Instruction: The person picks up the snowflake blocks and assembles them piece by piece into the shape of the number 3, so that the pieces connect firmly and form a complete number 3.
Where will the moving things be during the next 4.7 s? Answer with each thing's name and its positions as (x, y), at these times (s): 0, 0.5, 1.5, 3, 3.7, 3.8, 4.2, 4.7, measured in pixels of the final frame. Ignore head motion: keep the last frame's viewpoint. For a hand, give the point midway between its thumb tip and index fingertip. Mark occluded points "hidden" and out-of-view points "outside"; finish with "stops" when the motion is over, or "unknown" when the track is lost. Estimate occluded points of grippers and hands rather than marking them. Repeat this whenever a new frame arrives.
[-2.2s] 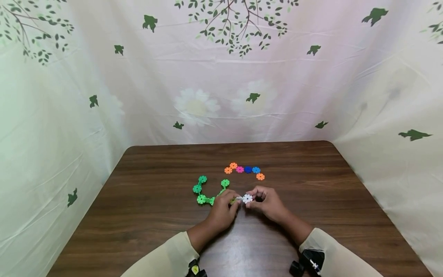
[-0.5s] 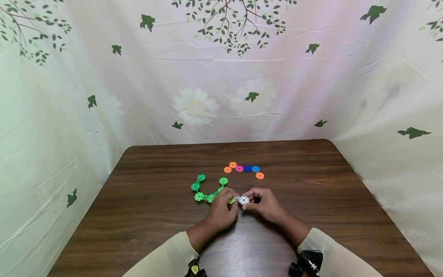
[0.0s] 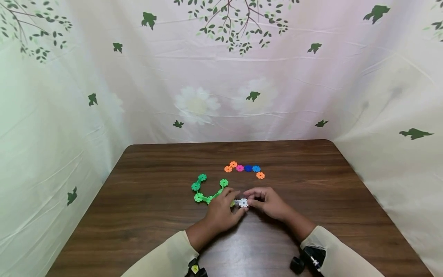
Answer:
right hand: (250, 201) (249, 202) (247, 202) (262, 177) (263, 181) stops

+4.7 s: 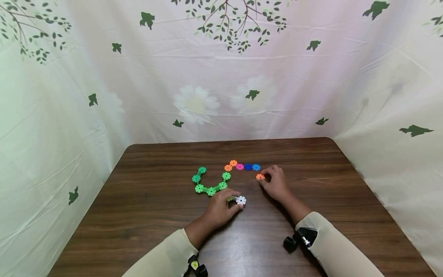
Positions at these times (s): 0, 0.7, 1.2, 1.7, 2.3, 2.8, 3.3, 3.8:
orange snowflake block: (260, 177) (256, 181) (253, 184) (249, 192) (247, 196) stops
right hand: (264, 179) (261, 181) (258, 186) (254, 193) (252, 197) stops

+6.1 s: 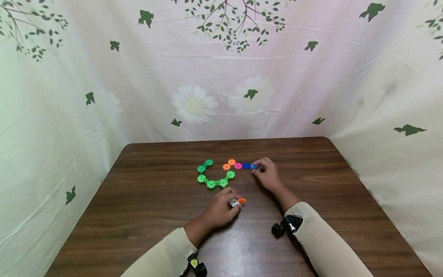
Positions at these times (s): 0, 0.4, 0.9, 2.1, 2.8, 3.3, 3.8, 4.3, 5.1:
light blue snowflake block: (254, 166) (254, 166) (254, 167) (255, 173) (254, 187) (251, 192) (251, 193) (250, 195) (249, 197)
right hand: (257, 169) (258, 167) (257, 167) (258, 174) (255, 188) (253, 193) (253, 195) (252, 198) (251, 199)

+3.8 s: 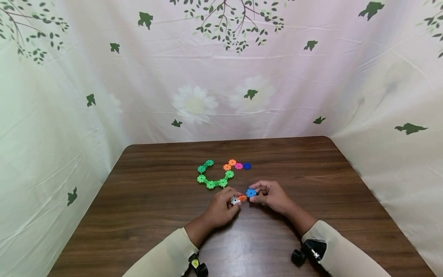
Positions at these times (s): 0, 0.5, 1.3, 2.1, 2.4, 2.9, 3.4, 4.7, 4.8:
light blue snowflake block: (251, 193) (250, 195) (250, 196) (249, 198) (248, 198) (248, 196) (245, 198) stops

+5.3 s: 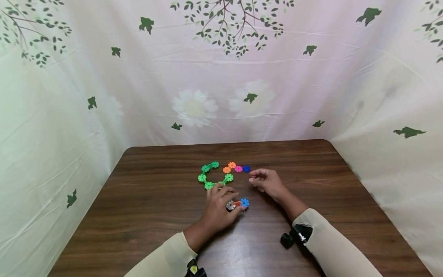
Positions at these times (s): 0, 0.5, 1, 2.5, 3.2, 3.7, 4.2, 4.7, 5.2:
dark blue snowflake block: (246, 168) (246, 168) (246, 169) (249, 182) (249, 192) (248, 196) (246, 197) stops
right hand: (254, 179) (253, 170) (250, 170) (254, 181) (253, 192) (252, 195) (249, 200) (249, 199) (251, 192)

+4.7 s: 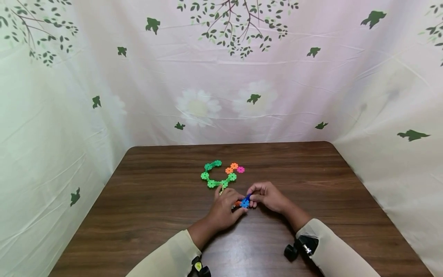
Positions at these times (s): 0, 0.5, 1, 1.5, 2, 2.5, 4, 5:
orange snowflake block: (237, 203) (237, 204) (237, 205) (236, 206) (232, 212) (231, 215) (235, 206) (237, 202)
light blue snowflake block: (245, 203) (244, 205) (244, 206) (243, 207) (240, 213) (238, 217) (242, 207) (244, 202)
dark blue snowflake block: (248, 197) (247, 199) (248, 201) (247, 202) (244, 207) (242, 211) (246, 201) (248, 196)
pink snowflake block: (241, 169) (241, 169) (241, 169) (241, 169) (240, 173) (239, 177) (250, 186) (252, 191)
left hand: (250, 207) (249, 207) (251, 208) (251, 210) (248, 216) (246, 220) (250, 209) (251, 205)
right hand: (252, 199) (254, 192) (252, 179) (247, 174) (244, 174) (243, 177) (253, 186) (255, 193)

